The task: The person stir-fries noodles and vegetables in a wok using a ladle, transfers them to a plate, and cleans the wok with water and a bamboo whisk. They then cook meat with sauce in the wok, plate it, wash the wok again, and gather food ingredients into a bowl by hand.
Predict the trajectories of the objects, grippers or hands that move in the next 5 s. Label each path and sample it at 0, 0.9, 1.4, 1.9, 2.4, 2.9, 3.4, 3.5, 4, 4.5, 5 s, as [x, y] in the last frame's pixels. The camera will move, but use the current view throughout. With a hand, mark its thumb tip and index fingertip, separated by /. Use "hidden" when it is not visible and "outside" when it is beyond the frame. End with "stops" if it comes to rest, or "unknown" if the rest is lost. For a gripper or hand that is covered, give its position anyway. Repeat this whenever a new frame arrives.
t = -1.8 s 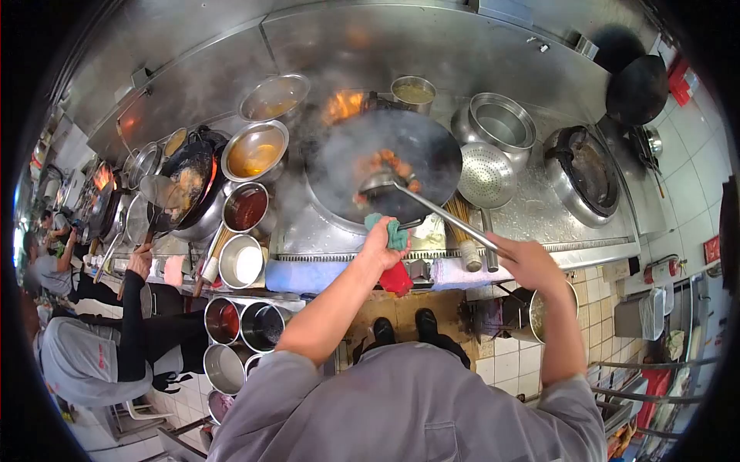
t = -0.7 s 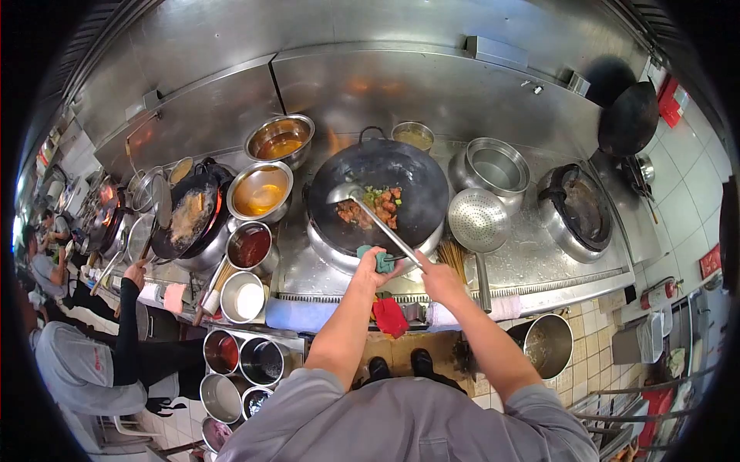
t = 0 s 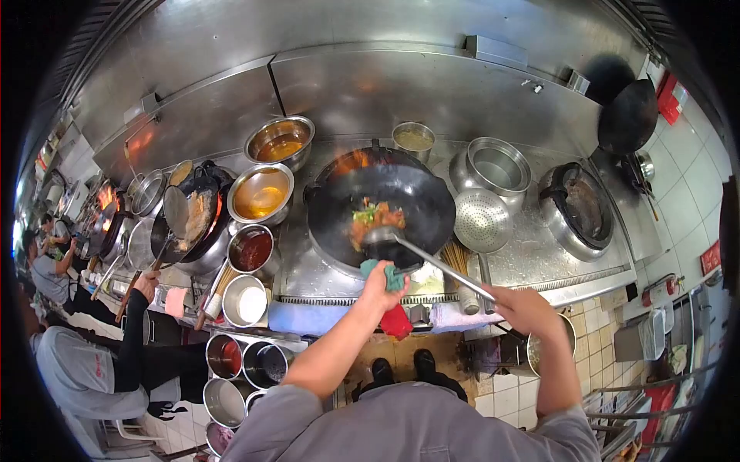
black wok: [382, 219] [383, 219] [397, 222] [386, 228] [383, 225] [396, 231] [510, 343] [535, 372] [534, 456] [539, 448] [531, 444]
long steel ladle with wooden grip: [439, 264] [423, 237] [448, 250] [423, 294] [407, 295] [432, 321] [526, 431] [529, 457] outside outside outside
green cloth: [386, 275] [395, 292] [395, 304] [384, 296] [380, 302] [369, 297] [431, 402] [454, 416] [489, 448] [504, 431] [500, 427]
left hand: [392, 266]/[395, 270] [400, 283]/[406, 289] [410, 300]/[403, 297] [389, 282]/[391, 289] [390, 292]/[393, 295] [376, 290]/[376, 292] [443, 398]/[443, 402] [465, 414]/[463, 417] [498, 449]/[493, 452] [508, 438]/[503, 438] [505, 434]/[500, 436]
right hand: [498, 308]/[486, 286] [468, 294]/[463, 275] [453, 306]/[460, 289] [453, 324]/[444, 325] [420, 350]/[418, 339] [436, 366]/[436, 363] outside outside outside outside outside

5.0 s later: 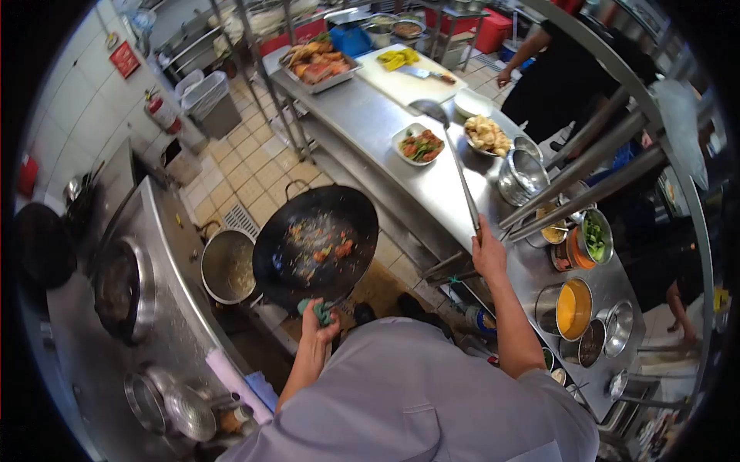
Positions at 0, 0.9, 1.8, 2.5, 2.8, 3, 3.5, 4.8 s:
black wok: [316, 248] [310, 236] [324, 261] [316, 230] [324, 162] [335, 127] [331, 74] [359, 45]
long steel ladle with wooden grip: [460, 176] [392, 233] [359, 270] [466, 174] [444, 151] [418, 140] [389, 98] [434, 141]
green cloth: [316, 311] [319, 283] [323, 316] [304, 304] [313, 250] [330, 218] [311, 149] [319, 104]
left hand: [320, 297]/[325, 300] [321, 271]/[324, 276] [329, 303]/[332, 307] [311, 293]/[314, 296] [322, 240]/[323, 242] [343, 212]/[340, 213] [325, 143]/[323, 144] [332, 104]/[333, 103]
right hand: [473, 241]/[481, 218] [431, 300]/[438, 296] [403, 296]/[387, 300] [469, 233]/[473, 221] [463, 244]/[467, 219] [447, 197]/[444, 184] [429, 156]/[428, 146] [457, 193]/[460, 183]

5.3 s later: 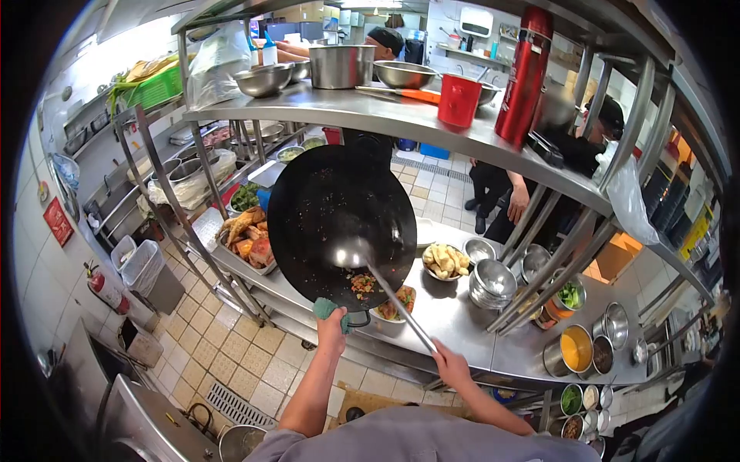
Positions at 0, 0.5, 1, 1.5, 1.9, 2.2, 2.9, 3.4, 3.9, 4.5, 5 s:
black wok: [341, 228] [346, 236] [342, 236] [332, 236] [328, 228] [313, 261] outside hidden hidden hidden hidden
long steel ladle with wooden grip: [393, 299] [393, 315] [388, 267] [420, 290] [448, 327] [419, 294] [342, 425] hidden hidden hidden hidden
green cloth: [330, 312] [325, 318] [321, 325] [328, 320] [322, 299] [308, 332] outside hidden hidden outside outside
left hand: [344, 307]/[338, 305] [338, 315]/[335, 314] [335, 320]/[332, 321] [342, 315]/[337, 312] [334, 295]/[328, 293] [315, 324]/[313, 327] outside unknown
right hand: [433, 354]/[434, 340] [458, 352]/[453, 339] [446, 318]/[440, 304] [464, 337]/[463, 323] [488, 368]/[490, 351] [478, 359]/[478, 342] [430, 415]/[410, 409] outside unknown

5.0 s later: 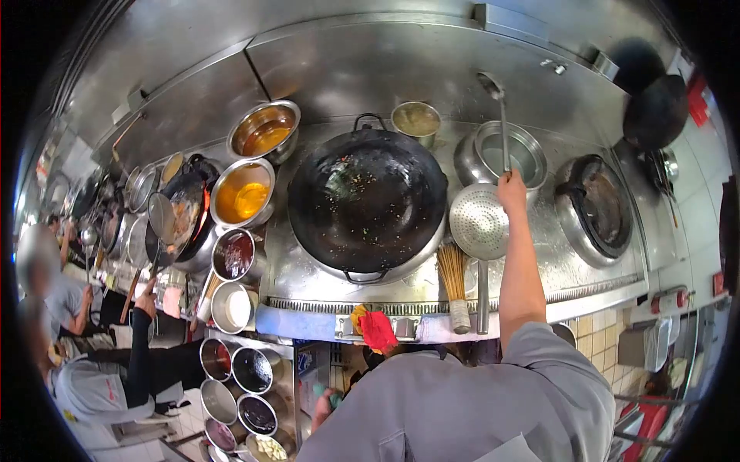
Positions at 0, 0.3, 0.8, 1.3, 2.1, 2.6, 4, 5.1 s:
long steel ladle with wooden grip: [504, 133] [526, 183] [486, 190] [464, 277] [521, 251] [541, 233] [435, 247] [530, 193]
green cloth: [327, 395] [323, 326] [353, 279] [343, 274] [358, 312] [316, 323] [326, 313] [379, 328]
left hand: [335, 389]/[341, 392] [322, 317]/[332, 321] [354, 263]/[361, 273] [345, 263]/[354, 272] [365, 326]/[347, 307] [328, 332]/[308, 320] [336, 328]/[314, 308] [374, 283]/[369, 282]
right hand: [499, 174]/[505, 170] [528, 191]/[526, 193] [527, 200]/[505, 190] [515, 312]/[492, 306] [523, 318]/[536, 293] [541, 301]/[549, 278] [414, 261]/[421, 267] [538, 199]/[539, 200]

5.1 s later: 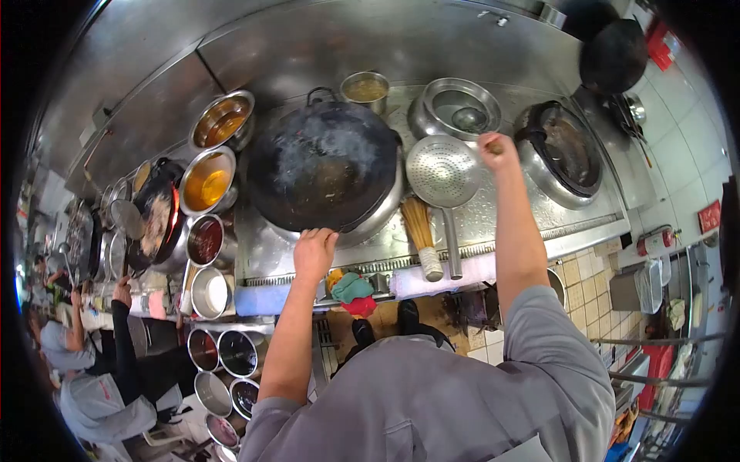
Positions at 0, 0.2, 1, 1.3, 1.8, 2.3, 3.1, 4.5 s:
long steel ladle with wooden grip: [479, 131] [467, 129] [303, 288] [435, 253] [441, 275] stops
bamboo whisk: [421, 237] [421, 237] [421, 237] [421, 237] [417, 231] [318, 212] [300, 197] [331, 198]
left hand: [334, 236]/[330, 236] [331, 238]/[327, 236] [334, 238]/[330, 234] [332, 239]/[331, 234] [329, 240]/[329, 233] [327, 240]/[327, 232] [326, 240]/[324, 235] [312, 233]/[303, 236]
right hand: [489, 136]/[490, 137] [493, 127]/[494, 125] [468, 264]/[450, 251] [471, 296]/[481, 274] [423, 269]/[432, 245] [347, 225]/[338, 202] [311, 199]/[311, 183] [354, 201]/[348, 190]

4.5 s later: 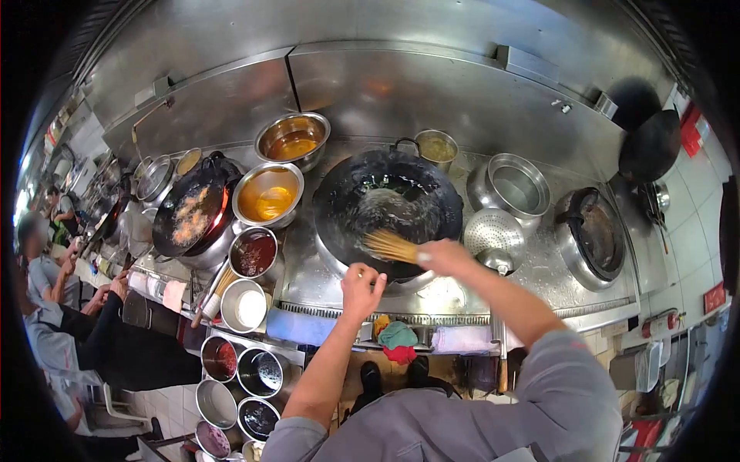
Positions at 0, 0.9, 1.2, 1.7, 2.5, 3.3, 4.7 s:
black wok: [387, 215] [405, 226] [434, 220] [381, 238] [386, 217] [386, 217] [400, 222]
bamboo whisk: [400, 248] [489, 247] [419, 267] [447, 231] [360, 234] [462, 139] [471, 308]
left hand: [384, 278]/[373, 279] [351, 243]/[342, 258] [396, 259]/[387, 266] [318, 277]/[314, 290] [382, 272]/[385, 279] [379, 267]/[382, 282] [413, 280]/[402, 287]
right hand: [426, 257]/[421, 245] [503, 284]/[507, 267] [434, 304]/[443, 280] [475, 275]/[476, 243] [396, 255]/[391, 235] [457, 181]/[463, 177] [499, 363]/[503, 357]

